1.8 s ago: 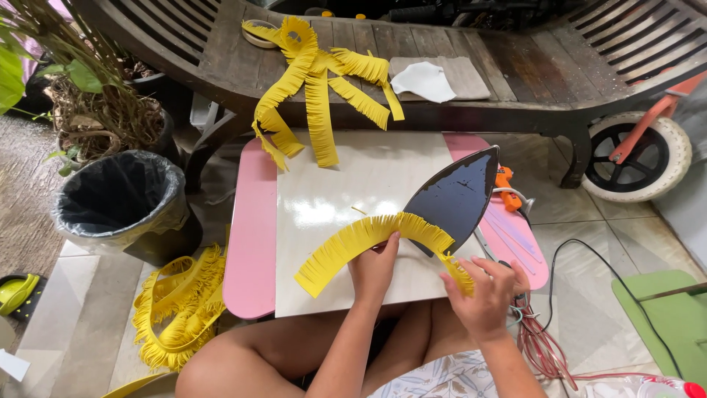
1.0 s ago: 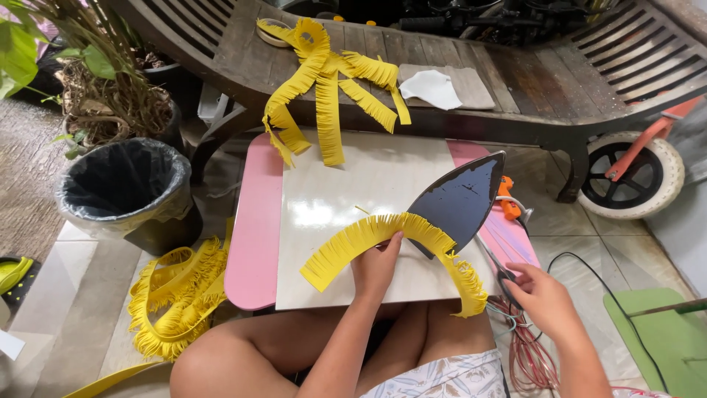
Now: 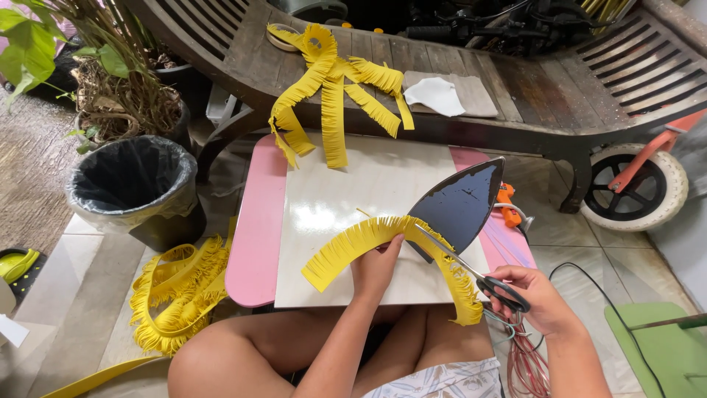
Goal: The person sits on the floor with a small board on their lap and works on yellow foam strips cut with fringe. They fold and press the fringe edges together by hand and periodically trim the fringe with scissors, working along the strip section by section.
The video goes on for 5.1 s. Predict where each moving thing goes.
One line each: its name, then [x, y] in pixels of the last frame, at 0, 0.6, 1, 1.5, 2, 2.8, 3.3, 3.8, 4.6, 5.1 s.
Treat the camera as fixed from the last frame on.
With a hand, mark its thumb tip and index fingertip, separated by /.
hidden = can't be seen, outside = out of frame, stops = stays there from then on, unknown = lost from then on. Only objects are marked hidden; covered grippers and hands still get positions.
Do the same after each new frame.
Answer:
black-handled scissors: [481, 280] [481, 281] [481, 281] [478, 279] [476, 276] [467, 280] [472, 279] [475, 280] [480, 283] [492, 293]
left hand: [400, 238]/[391, 235] [399, 239]/[392, 235] [394, 238]/[386, 236] [401, 239]/[398, 240] [399, 237]/[393, 237] [402, 239]/[394, 238] [402, 238]/[395, 237] [404, 238]/[397, 237] [412, 244]/[403, 244] [413, 246]/[404, 244]
right hand: [496, 290]/[490, 281] [498, 291]/[491, 286] [497, 292]/[490, 286] [495, 289]/[488, 281] [498, 283]/[489, 278] [485, 286]/[481, 285] [496, 286]/[484, 282] [497, 291]/[489, 285] [499, 291]/[494, 285] [509, 304]/[503, 303]

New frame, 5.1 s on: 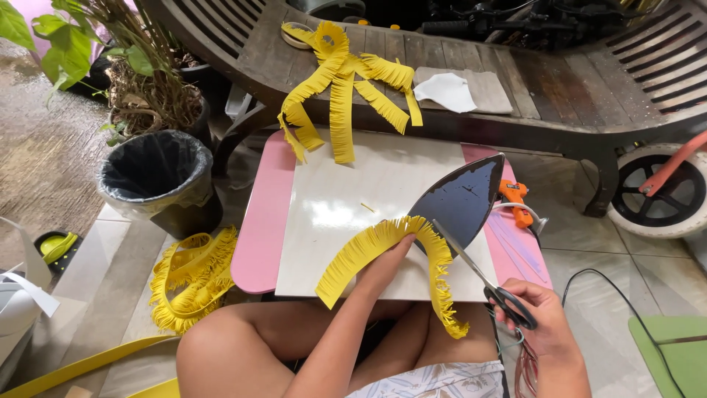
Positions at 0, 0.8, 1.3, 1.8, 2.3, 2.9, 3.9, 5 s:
yellow fringed foam strip: [407, 227] [400, 220] [400, 220] [401, 220] [406, 224] [403, 223] [395, 225] [388, 223]
black-handled scissors: [490, 289] [490, 308] [504, 307] [497, 315] [471, 299] [471, 293] [474, 287] [466, 278]
left hand: [411, 237]/[403, 236] [402, 232]/[396, 233] [403, 233]/[397, 234] [405, 234]/[400, 235] [410, 239]/[403, 239] [403, 237]/[398, 238] [384, 233]/[383, 232] [381, 235]/[377, 229]
right hand: [507, 300]/[502, 299] [507, 319]/[501, 317] [520, 319]/[515, 319] [515, 329]/[511, 330] [488, 306]/[482, 306] [488, 301]/[482, 299] [495, 298]/[487, 296] [484, 286]/[478, 285]

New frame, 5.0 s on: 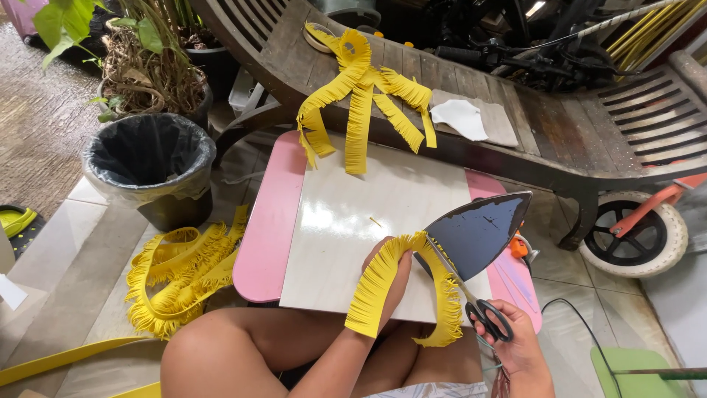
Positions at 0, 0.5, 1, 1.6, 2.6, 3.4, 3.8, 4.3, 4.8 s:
black-handled scissors: [472, 301] [470, 303] [472, 302] [467, 299] [466, 301] [469, 302] [470, 310] [479, 323] [487, 324]
right hand: [490, 310]/[483, 309] [489, 313]/[481, 312] [492, 313]/[483, 310] [486, 310]/[480, 307] [483, 314]/[479, 309] [487, 313]/[482, 309] [487, 322]/[482, 319] [495, 333]/[489, 333] [503, 335]/[498, 333]

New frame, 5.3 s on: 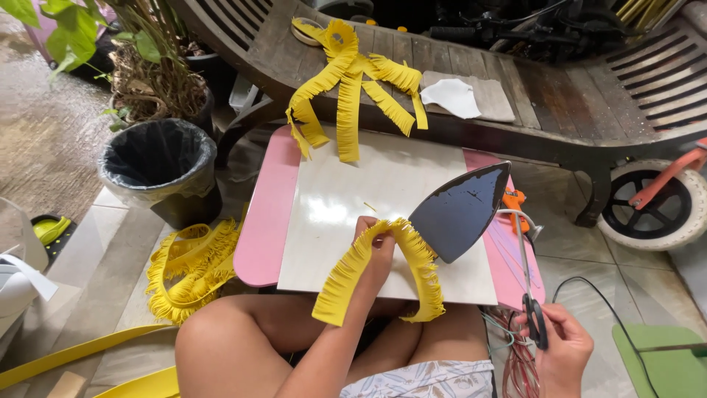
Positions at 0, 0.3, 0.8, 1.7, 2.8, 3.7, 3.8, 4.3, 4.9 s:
yellow fringed foam strip: [392, 228] [375, 221] [344, 255] [374, 310] [361, 328] [356, 330] [341, 333] [356, 331] [352, 345]
black-handled scissors: [529, 296] [510, 296] [495, 291] [489, 306] stops
left hand: [392, 233]/[383, 228] [381, 227]/[383, 233] [338, 268]/[355, 270] [353, 328]/[366, 327] [331, 329]/[347, 328] [327, 332]/[339, 330] [291, 326]/[318, 320] [330, 354]/[338, 323] [362, 371]/[360, 349]
right hand: [538, 316]/[537, 313] [512, 314]/[518, 308] [503, 308]/[498, 301] [383, 313]/[372, 317] [434, 293]/[386, 313] [403, 317]/[374, 324] [412, 313]/[370, 294] [367, 354]/[366, 336] [379, 365]/[380, 356]

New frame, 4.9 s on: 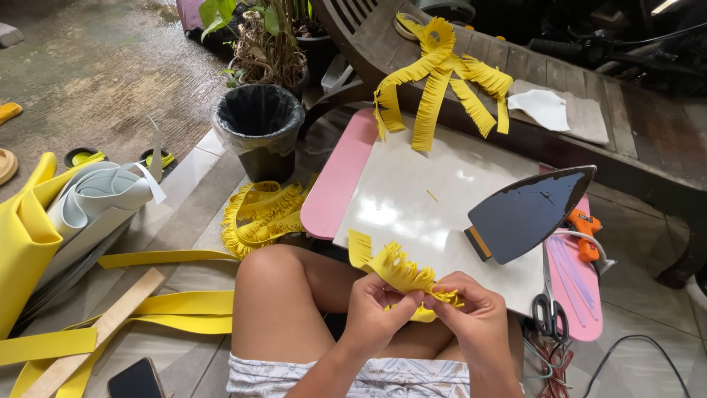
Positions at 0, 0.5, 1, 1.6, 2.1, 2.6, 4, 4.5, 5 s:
yellow fringed foam strip: [411, 279] [400, 277] [418, 292] [414, 299] [411, 289] [409, 290] [412, 289] [415, 285] [418, 298]
left hand: [417, 299]/[418, 282] [405, 288]/[407, 271] [428, 311]/[426, 290] [419, 311]/[409, 292] [424, 301]/[422, 278] [415, 302]/[413, 284] [422, 305]/[411, 271] [418, 296]/[419, 283] [423, 318]/[416, 294]
right hand: [430, 304]/[434, 295] [418, 308]/[418, 289] [442, 309]/[439, 301] [428, 316]/[432, 315] [419, 325]/[427, 287] [427, 314]/[431, 299] [432, 309]/[440, 291] [430, 309]/[439, 291] [439, 315]/[440, 306]

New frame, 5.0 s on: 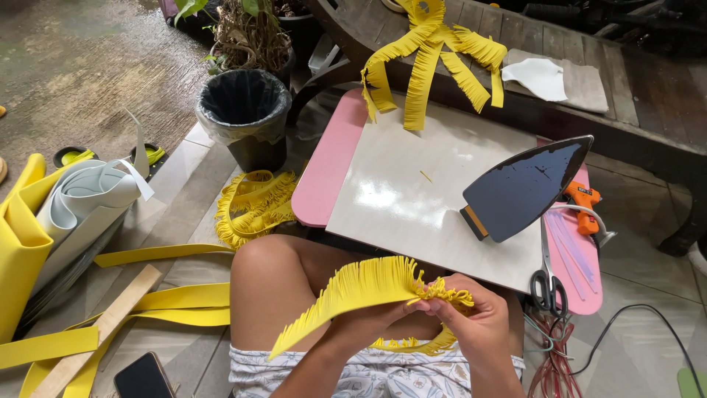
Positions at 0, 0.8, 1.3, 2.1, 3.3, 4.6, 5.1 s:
yellow fringed foam strip: [409, 287] [407, 282] [407, 283] [408, 290] [403, 267] [390, 261] [402, 260]
left hand: [415, 307]/[408, 283] [422, 297]/[383, 222] [429, 304]/[405, 248] [414, 307]/[408, 284] [413, 280]/[413, 271] unknown
right hand: [429, 305]/[430, 295] [427, 304]/[433, 300] [422, 309]/[427, 282] [440, 301]/[436, 292] [425, 294]/[426, 288] [414, 275]/[423, 275] [419, 275]/[424, 271]

